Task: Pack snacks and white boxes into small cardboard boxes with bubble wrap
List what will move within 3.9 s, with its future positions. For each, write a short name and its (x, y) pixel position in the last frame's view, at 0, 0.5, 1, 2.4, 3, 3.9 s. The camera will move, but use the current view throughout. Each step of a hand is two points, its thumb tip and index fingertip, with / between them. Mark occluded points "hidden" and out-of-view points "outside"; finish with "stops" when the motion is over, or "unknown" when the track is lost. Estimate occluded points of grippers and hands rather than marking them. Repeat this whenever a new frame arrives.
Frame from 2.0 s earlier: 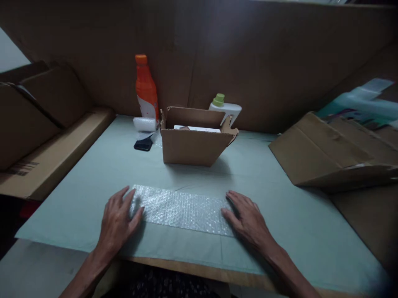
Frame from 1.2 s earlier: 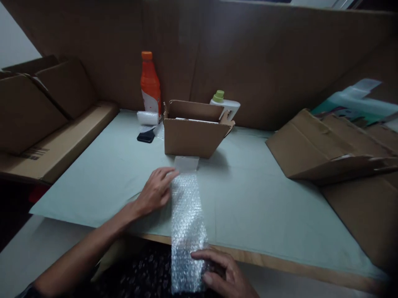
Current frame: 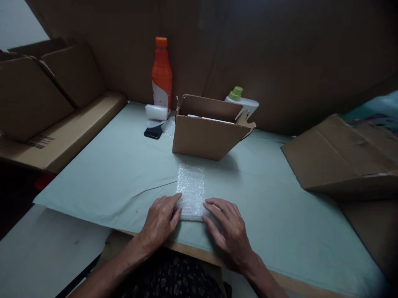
long bubble wrap strip: (191, 195) (192, 202) (188, 208) (260, 152) (171, 145) (171, 141)
cardboard box with white box inside: (208, 132) (208, 132) (208, 132) (206, 157) (199, 153) (196, 155)
left hand: (178, 207)/(182, 195) (178, 210)/(183, 194) (179, 212)/(174, 192) (164, 168)/(171, 163) (163, 160)/(169, 148) (180, 162)/(172, 149)
right hand: (204, 214)/(199, 204) (200, 219)/(195, 207) (196, 212)/(193, 205) (282, 159)/(280, 146) (181, 141)/(162, 148) (219, 174)/(223, 160)

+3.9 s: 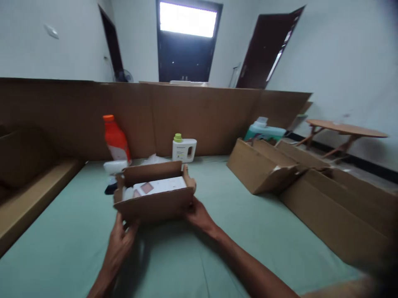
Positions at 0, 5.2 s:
cardboard box with white box inside: (155, 199) (283, 202)
left hand: (139, 213)/(131, 201) (108, 267)/(105, 252)

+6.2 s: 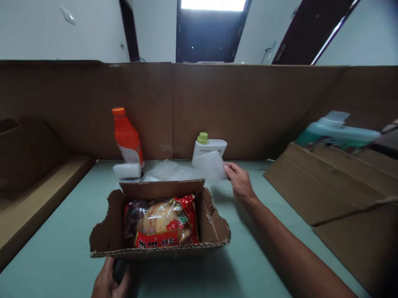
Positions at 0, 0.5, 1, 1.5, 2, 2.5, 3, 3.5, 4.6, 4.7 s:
cardboard box with red cracker bag: (163, 226) (156, 231) (174, 201) (176, 200) (176, 200) (176, 200) (176, 200) (190, 245) (176, 218) (176, 218)
short bubble wrap sheet: (210, 166) (235, 223) (231, 217) (244, 237) outside outside outside outside outside outside
right hand: (222, 166)/(215, 168) (245, 242)/(237, 223) (230, 218)/(223, 201) (260, 238)/(249, 231) outside/(228, 271) outside (217, 226)/(215, 207) unknown

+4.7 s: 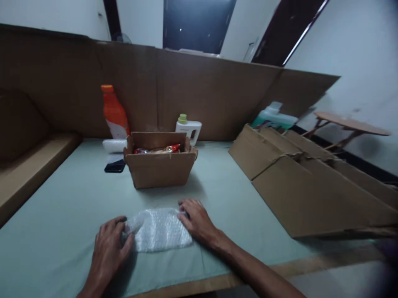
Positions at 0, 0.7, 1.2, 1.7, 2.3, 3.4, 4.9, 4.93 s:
cardboard box with red cracker bag: (160, 162) (160, 162) (160, 162) (160, 162) (160, 162) (165, 157) (134, 182) (139, 181)
short bubble wrap sheet: (159, 229) (158, 234) (153, 224) (156, 230) (157, 225) (183, 149) (160, 176) (165, 177)
left hand: (128, 232)/(126, 230) (155, 284)/(161, 249) (146, 243)/(146, 223) (151, 247)/(159, 227) (147, 228)/(149, 204) (145, 174)/(151, 173) (115, 203)/(104, 186) (121, 202)/(110, 184)
right hand: (181, 215)/(180, 212) (184, 253)/(177, 249) (172, 239)/(162, 234) (171, 241)/(165, 237) (168, 227)/(166, 218) (192, 147)/(187, 148) (168, 200)/(166, 182) (172, 199)/(170, 183)

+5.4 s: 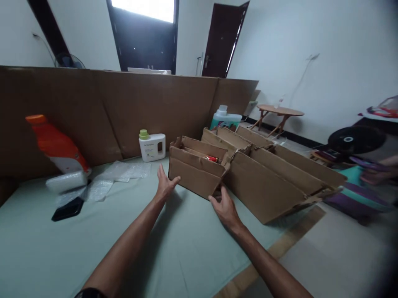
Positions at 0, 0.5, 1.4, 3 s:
cardboard box with red cracker bag: (198, 168) (202, 161) (209, 158) hidden
left hand: (181, 178)/(162, 164) (209, 184)/(189, 165) (201, 252)/(199, 226) unknown
right hand: (210, 197)/(214, 183) (210, 202)/(209, 188) (207, 199)/(204, 190) (65, 271)/(49, 260)

